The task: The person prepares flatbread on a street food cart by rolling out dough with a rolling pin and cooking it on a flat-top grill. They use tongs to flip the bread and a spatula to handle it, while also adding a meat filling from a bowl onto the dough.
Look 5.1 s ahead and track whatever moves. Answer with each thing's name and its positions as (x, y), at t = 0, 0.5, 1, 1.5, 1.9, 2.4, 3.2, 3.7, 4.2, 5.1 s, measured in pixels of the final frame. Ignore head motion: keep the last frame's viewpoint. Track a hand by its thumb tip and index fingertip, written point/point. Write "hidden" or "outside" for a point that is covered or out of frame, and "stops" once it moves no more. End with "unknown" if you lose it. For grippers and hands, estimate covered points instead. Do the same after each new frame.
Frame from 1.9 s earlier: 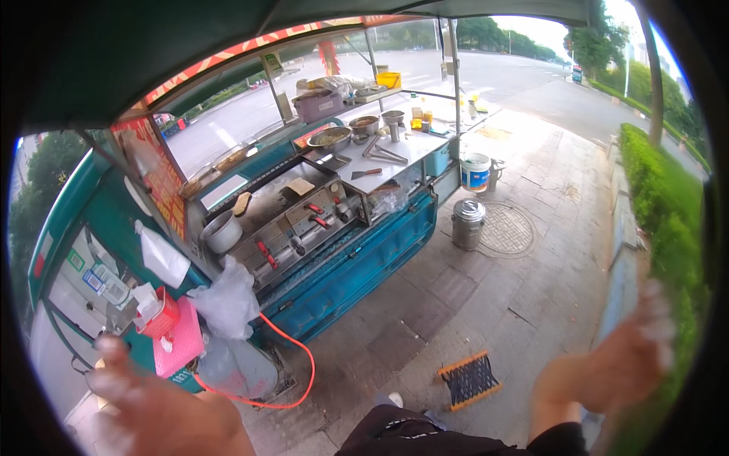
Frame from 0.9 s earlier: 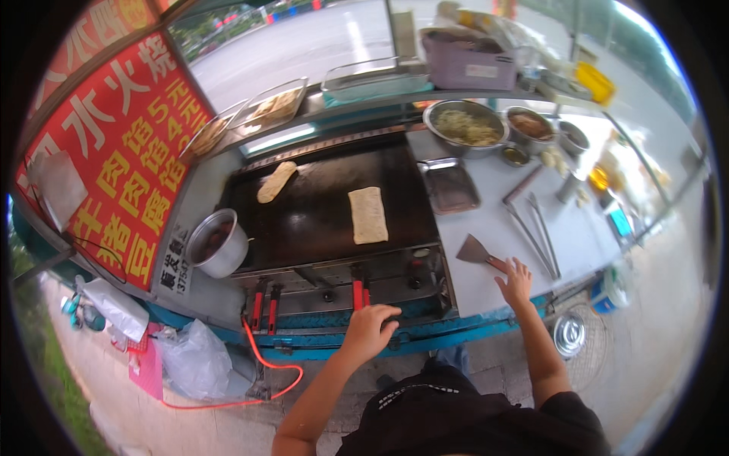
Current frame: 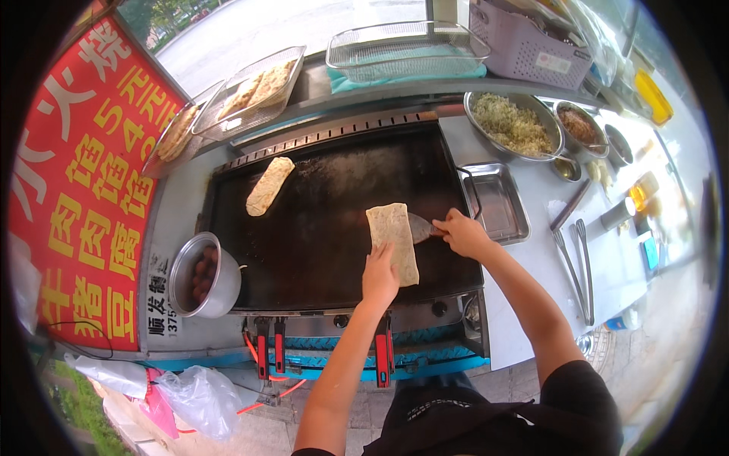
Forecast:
metal spatula with wooden handle: (424, 229) (468, 226) (510, 249) (530, 303) stops
metal tongs: (576, 270) (576, 270) (576, 270) (576, 270) (570, 266) (549, 358) (452, 414) (407, 390) (439, 398) (396, 399)
rectangular flatbread: (393, 242) (401, 219) (398, 173) stops
golden-brown flatbread: hidden hidden hidden hidden hidden (358, 396) (358, 396) (358, 396) (388, 419) (370, 433)
grill drawer with red handle: (383, 333) (383, 333) (383, 333) (383, 333) (372, 327) (380, 331) (382, 381) (379, 379) (379, 386) (382, 388)
left hand: (398, 266)/(389, 245) (420, 225)/(399, 204) (415, 171)/(394, 156) (376, 321)/(374, 312) (373, 361)/(371, 349) (382, 410)/(382, 398) outside outside outside outside/(398, 455)
right hand: (450, 238)/(440, 225) (497, 238)/(486, 223) (538, 277)/(533, 255) (551, 315)/(566, 296) (576, 307)/(590, 286) (554, 398)/(549, 386) (474, 437)/(467, 426) (435, 408)/(425, 396) (467, 422)/(458, 405) (410, 423)/(397, 414)

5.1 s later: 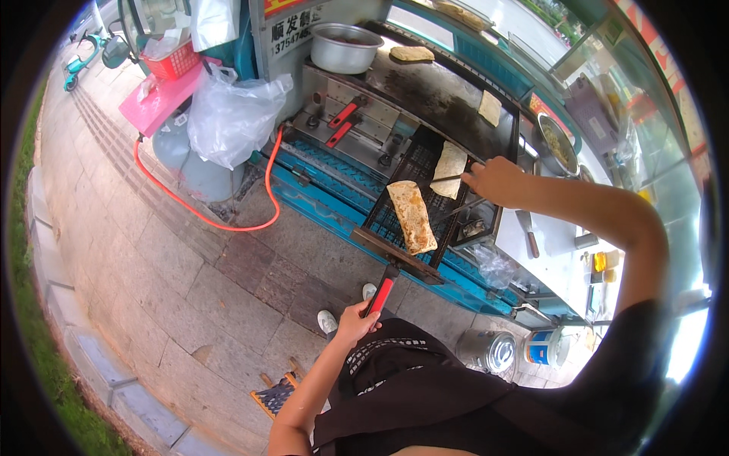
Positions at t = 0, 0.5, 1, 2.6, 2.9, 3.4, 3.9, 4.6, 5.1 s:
metal tongs: (452, 195) (429, 204) (447, 182) (470, 261) (468, 269) (463, 269) (460, 272) (430, 242) (451, 260)
golden-brown flatbread: (411, 217) (416, 214) (398, 205) stops
left hand: (378, 313)/(376, 298) (377, 314)/(374, 297) (376, 319)/(371, 303) (359, 319)/(356, 311) (362, 325)/(359, 311) (365, 324)/(362, 310) (369, 324)/(364, 308) (371, 326)/(363, 310) (374, 335)/(363, 317)
right hand: (484, 190)/(474, 182) (462, 191)/(447, 187) (484, 176)/(461, 164) (486, 300)/(480, 282) (485, 305)/(478, 287) (481, 307)/(473, 290) (481, 305)/(472, 292) (460, 283)/(459, 260) (485, 293)/(479, 272)

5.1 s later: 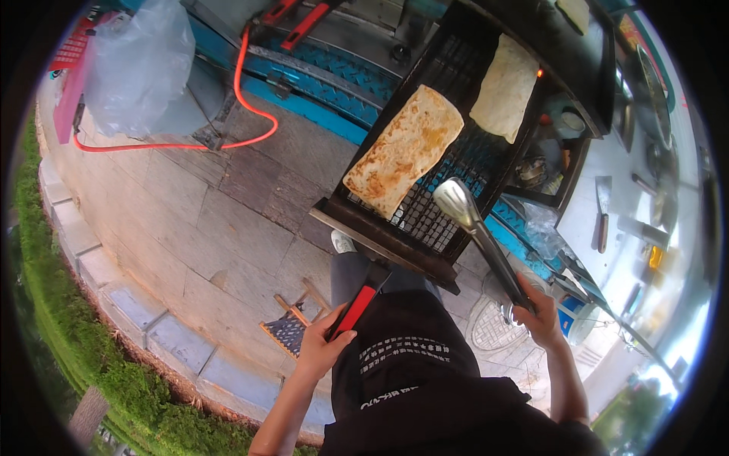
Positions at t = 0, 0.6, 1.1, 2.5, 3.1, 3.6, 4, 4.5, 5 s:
metal tongs: (484, 242) (486, 246) (444, 200) (536, 249) (521, 335) (522, 333) (477, 216) (487, 233) (495, 217)
golden-brown flatbread: (403, 150) (403, 150) (403, 150) (477, 246) (465, 427) (470, 430) (441, 163) (413, 161) (413, 161)
grill drawer with red handle: (444, 148) (441, 152) (439, 152) (459, 121) (449, 123) (448, 122) (455, 142) (449, 143) (463, 145)
left hand: (352, 335)/(344, 304) (349, 339)/(344, 315) (349, 342)/(341, 317) (344, 329)/(341, 307) (344, 332)/(348, 317) (346, 332)/(349, 316) (345, 328)/(343, 305) stops
right hand: (517, 308)/(520, 273) (514, 307)/(505, 281) (487, 270)/(477, 238) (567, 315)/(591, 306) (571, 353)/(605, 360) (571, 353)/(604, 356) (511, 284)/(501, 246) (515, 285)/(501, 255) (503, 267)/(495, 242)

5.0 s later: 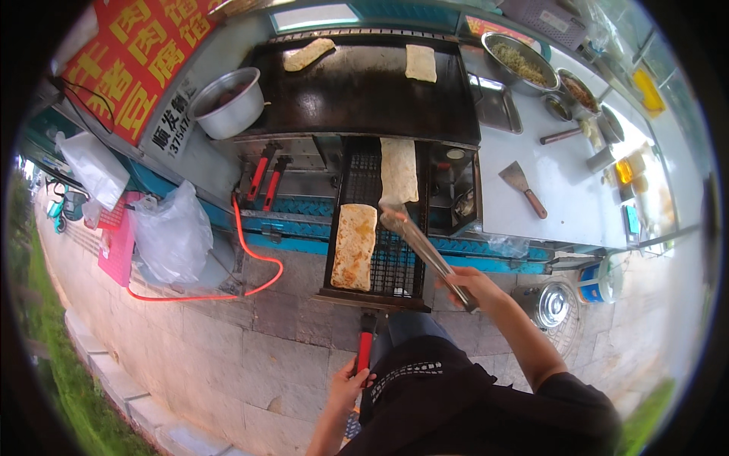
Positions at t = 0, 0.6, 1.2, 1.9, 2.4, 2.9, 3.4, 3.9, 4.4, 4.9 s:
metal spatula with wooden handle: (522, 187) (522, 187) (522, 187) (522, 187) (519, 185) (530, 168) (457, 97) (529, 171) (525, 184) (525, 184)
metal tongs: (426, 252) (398, 202) (406, 199) (556, 185) (560, 181) (560, 181) (560, 181) (560, 181) (560, 181) (525, 162)
rectangular flatbread: (420, 63) (420, 63) (420, 63) (420, 63) (420, 63) (417, 70) (425, 102) (401, 89) stops
grill drawer with red handle: (378, 223) (375, 228) (378, 228) (388, 152) (402, 139) (402, 139) (402, 139) (402, 139) (402, 139) (388, 150)
left hand: (368, 370)/(364, 356) (371, 366)/(367, 350) (372, 361)/(370, 346) (377, 222)/(377, 215) (401, 124)/(395, 113) (428, 79)/(413, 64) (440, 122)/(424, 93) (336, 139)/(330, 132) (395, 207)/(394, 199) (381, 217)/(382, 208)
right hand: (450, 278)/(442, 267) (388, 227)/(419, 203) (402, 242)/(434, 216) (559, 226)/(572, 210) (527, 217)/(533, 199) (538, 202)/(542, 183) (471, 103)/(465, 97) (539, 197)/(542, 181) (559, 222)/(579, 211) (541, 191)/(532, 190)

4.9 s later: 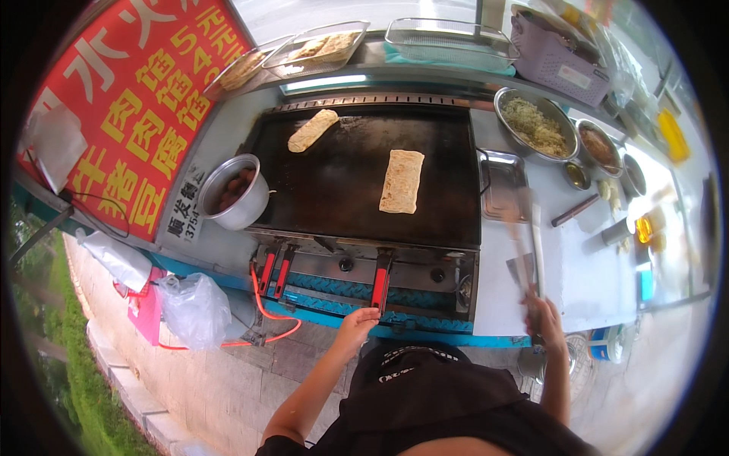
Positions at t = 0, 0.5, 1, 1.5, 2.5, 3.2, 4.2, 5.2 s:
metal tongs: (527, 262) (434, 253) (417, 175) (418, 309) (391, 355) (405, 452) outside (394, 334)
rectangular flatbread: (401, 181) (401, 181) (408, 156) (412, 279) (388, 338) stops
grill drawer with red handle: (383, 261) (386, 269) (386, 269) (388, 276) (363, 336) (372, 324) (379, 322) (372, 313)
left hand: (375, 322)/(378, 311) (333, 313)/(339, 302) (362, 305)/(368, 300) (388, 300)/(392, 293) (357, 419)/(362, 411) (356, 414)/(361, 410) (351, 391)/(355, 402) (364, 406)/(368, 405)
right hand: (537, 298)/(530, 293) (448, 275)/(440, 283) (405, 188)/(406, 187) (409, 347)/(415, 327) (388, 375)/(389, 365) outside outside (396, 373)/(425, 353)

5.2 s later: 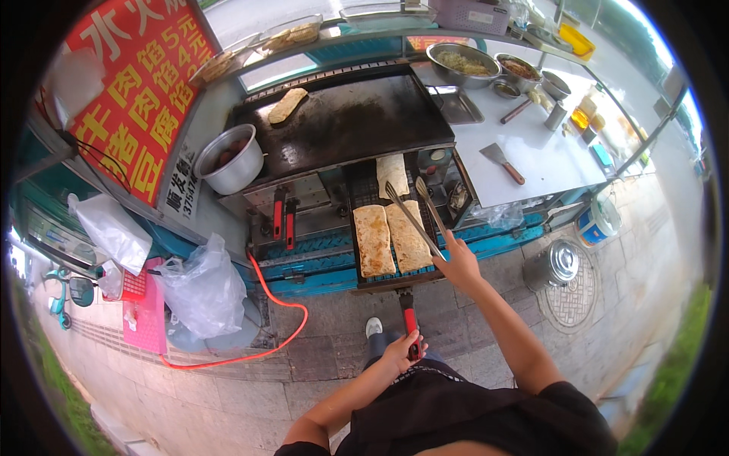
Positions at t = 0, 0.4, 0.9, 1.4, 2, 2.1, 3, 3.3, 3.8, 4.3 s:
metal tongs: (419, 218) (398, 193) (396, 196) (383, 194) (382, 206) (406, 218) (469, 165) (478, 173) (463, 169) (463, 169)
pale flatbread: (392, 176) (392, 176) (390, 176) (382, 178) (369, 176) (369, 176) hidden hidden hidden hidden
grill drawer with red handle: (388, 222) (387, 224) (388, 222) (388, 222) (387, 221) (385, 214) (379, 191) (397, 178) stops
left hand: (416, 331)/(418, 333) (419, 334)/(422, 337) (416, 332)/(418, 334) (413, 332)/(415, 334) (412, 324)/(413, 328) (407, 311)/(408, 316) (376, 202)/(382, 209) (429, 196)/(426, 177) (540, 199)/(536, 194) (552, 188)/(550, 186)
right hand: (436, 261)/(452, 230) (401, 222)/(419, 198) (396, 225)/(413, 202) (386, 224)/(398, 206) (396, 247)/(414, 217) (424, 265)/(441, 233) (474, 195)/(492, 179) (498, 189)/(510, 175) (568, 173)/(570, 162) (551, 117)/(550, 108)

